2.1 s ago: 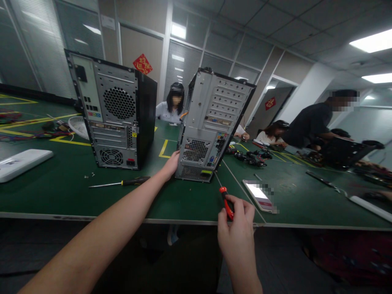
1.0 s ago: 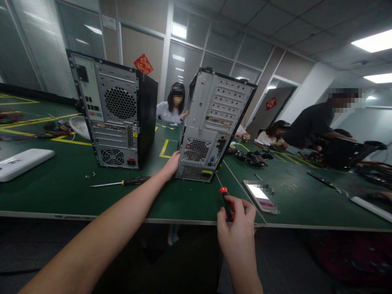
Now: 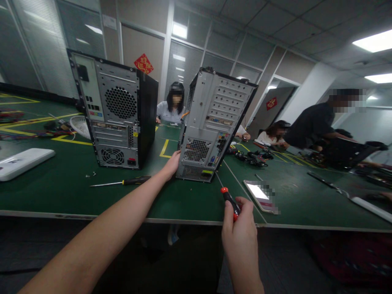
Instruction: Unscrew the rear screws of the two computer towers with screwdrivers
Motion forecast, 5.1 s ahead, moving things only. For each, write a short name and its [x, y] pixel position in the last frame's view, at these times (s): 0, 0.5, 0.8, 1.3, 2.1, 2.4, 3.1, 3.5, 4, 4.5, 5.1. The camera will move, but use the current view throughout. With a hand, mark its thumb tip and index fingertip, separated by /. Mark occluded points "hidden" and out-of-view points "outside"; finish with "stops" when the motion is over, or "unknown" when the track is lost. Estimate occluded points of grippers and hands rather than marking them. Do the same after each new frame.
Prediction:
right hand: [229, 202]/[231, 198] [227, 208]/[226, 199] [228, 206]/[228, 197] [230, 204]/[229, 197] [229, 206]/[231, 197] [228, 204]/[229, 196] [227, 208]/[225, 199] [227, 205]/[229, 196] [226, 205]/[222, 199] [226, 209]/[222, 200] [228, 205]/[227, 196]

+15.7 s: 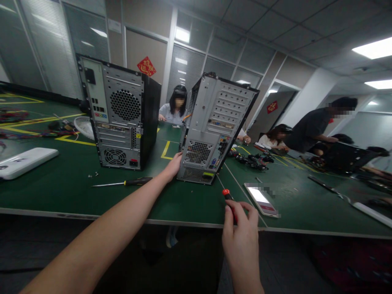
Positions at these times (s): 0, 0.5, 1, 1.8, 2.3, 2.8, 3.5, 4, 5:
right hand: [230, 207]/[225, 202] [231, 210]/[228, 198] [231, 207]/[229, 198] [230, 210]/[232, 200] [230, 207]/[231, 200] [227, 209]/[227, 201] [230, 209]/[231, 198] [231, 208]/[233, 198] [230, 206]/[230, 200]

